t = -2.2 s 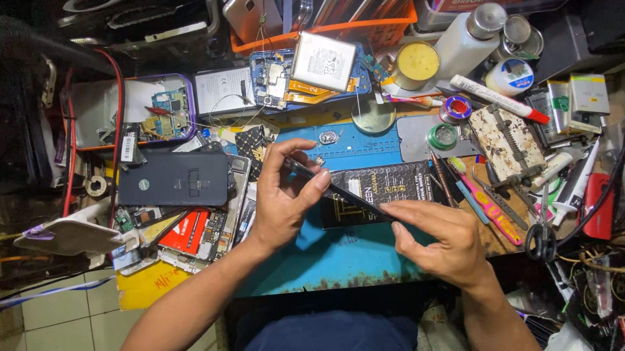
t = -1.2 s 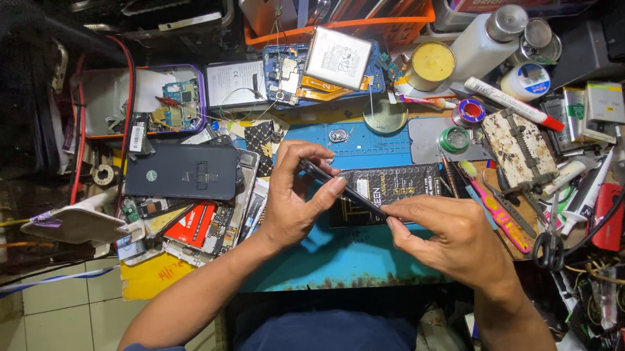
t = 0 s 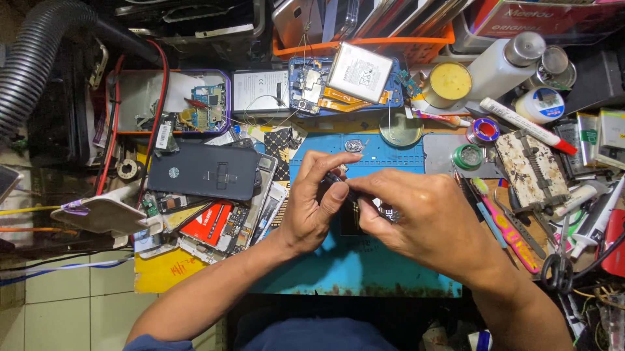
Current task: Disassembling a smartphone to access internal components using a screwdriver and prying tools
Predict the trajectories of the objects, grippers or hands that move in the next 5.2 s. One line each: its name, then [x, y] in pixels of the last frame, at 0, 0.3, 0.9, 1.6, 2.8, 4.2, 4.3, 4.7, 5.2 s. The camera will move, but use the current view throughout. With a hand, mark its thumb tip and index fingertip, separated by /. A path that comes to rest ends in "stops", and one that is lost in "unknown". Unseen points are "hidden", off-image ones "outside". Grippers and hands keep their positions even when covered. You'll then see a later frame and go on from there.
smartphone body with orange flex cables: [355, 194] [364, 202] [368, 202] [363, 207] [370, 204] [374, 213] [370, 220] [355, 188] [345, 188]
black plastic phone midframe: [367, 199] [367, 199] [371, 199] [380, 177] [219, 187] [210, 164] stops
left hand: [340, 186]/[357, 159] [341, 187]/[355, 169] [336, 178]/[351, 155] [329, 175]/[336, 135] [339, 152]/[345, 161] [346, 170]/[366, 154] [357, 181]/[376, 168] [363, 194]/[353, 153] [356, 183]/[342, 156]
right hand: [360, 202]/[349, 187] [381, 215]/[364, 196] [394, 225]/[388, 212] [422, 187]/[418, 177] [220, 149]/[227, 154] [401, 210]/[385, 201] [395, 211]/[377, 207] [380, 207]/[384, 180] [335, 266]/[362, 205]

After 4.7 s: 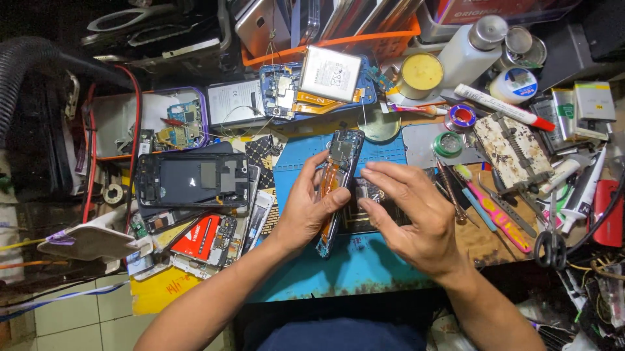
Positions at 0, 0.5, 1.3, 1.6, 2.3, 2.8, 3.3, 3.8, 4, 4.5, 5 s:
smartphone body with orange flex cables: [337, 187] [328, 189] [324, 190] [323, 191] [313, 185] [311, 183] [350, 179] [356, 184] [353, 188] [354, 188] [346, 185]
left hand: [344, 192]/[333, 153] [337, 182]/[323, 157] [334, 183]/[325, 161] [329, 183]/[321, 159] [333, 195]/[294, 153] [327, 188]/[300, 154] [328, 184]/[318, 153] [329, 176]/[329, 159] [344, 186]/[334, 152] [342, 187]/[334, 150] [332, 182]/[334, 162]
right hand: [360, 204]/[360, 177] [324, 267]/[342, 204] [316, 259]/[329, 225] [331, 263]/[336, 254] [339, 221]/[340, 219] [337, 246]/[335, 227] [376, 207]/[371, 186] [376, 216]/[381, 167] [387, 216]/[383, 179] [371, 221]/[379, 167] [397, 155]/[390, 151]

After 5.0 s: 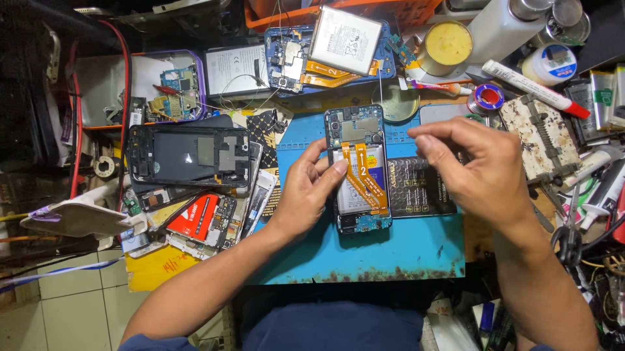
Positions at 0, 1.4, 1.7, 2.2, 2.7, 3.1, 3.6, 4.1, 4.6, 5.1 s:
smartphone body with orange flex cables: [358, 170] [343, 153] [344, 154] [339, 153] [334, 148] [331, 148] [331, 149] [332, 148] [333, 147] [346, 155]
left hand: [345, 166]/[347, 143] [344, 165]/[324, 122] [344, 166]/[325, 127] [347, 159]/[323, 124] [341, 156]/[317, 125] [340, 154]/[313, 121] [341, 152]/[313, 121] [327, 153]/[312, 125] [330, 157]/[313, 122] [342, 169]/[329, 125]
right hand: [421, 140]/[412, 134] [383, 177]/[370, 146] [380, 180]/[369, 146] [378, 182]/[369, 136] [373, 204]/[365, 153] [371, 200]/[366, 163] [369, 203]/[362, 183] [391, 172]/[389, 163] [398, 165]/[397, 159] [387, 187]/[382, 164]

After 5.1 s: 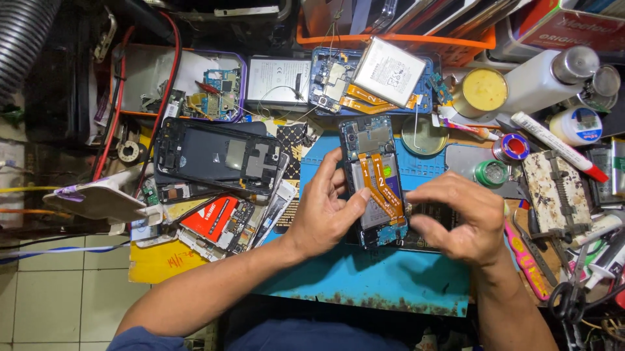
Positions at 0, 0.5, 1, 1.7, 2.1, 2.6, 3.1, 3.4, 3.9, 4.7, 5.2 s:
smartphone body with orange flex cables: [374, 181] [393, 209] [394, 211] [386, 211] [384, 215] [394, 213] stops
precision screwdriver: [483, 207] [483, 207] [483, 207] [483, 207] [489, 219] [521, 236] [480, 235] [466, 234] [462, 237] [450, 240] [456, 236]
left hand: [369, 194]/[361, 149] [385, 222]/[389, 173] [382, 225]/[394, 178] [378, 211]/[385, 171] [399, 239]/[400, 185] [396, 243]/[413, 178] [394, 248]/[402, 187] stops
right hand: [411, 220]/[409, 197] [414, 187]/[413, 182] [414, 193]/[418, 192] [542, 174]/[544, 166] [490, 225]/[489, 206] [514, 229]/[518, 222] [466, 238]/[501, 222] [458, 240]/[489, 226] [452, 243]/[483, 234] [444, 243]/[455, 234] [452, 244]/[469, 222]

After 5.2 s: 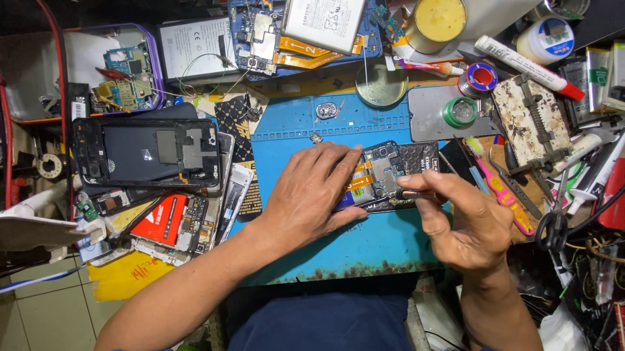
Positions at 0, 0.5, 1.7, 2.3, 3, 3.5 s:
precision screwdriver: [420, 194] [414, 195] [421, 191] [434, 175] [464, 163] [433, 160]
left hand: [366, 217]/[359, 148] [367, 217]/[360, 148] [368, 218]/[361, 149] [374, 207]/[364, 162] [324, 143]/[323, 135] [354, 184]/[328, 149]
right hand: [419, 202]/[432, 175] [407, 205]/[424, 184] [423, 197]/[438, 182] [445, 181]/[479, 154] [481, 150]/[508, 122] [429, 163]/[427, 135]

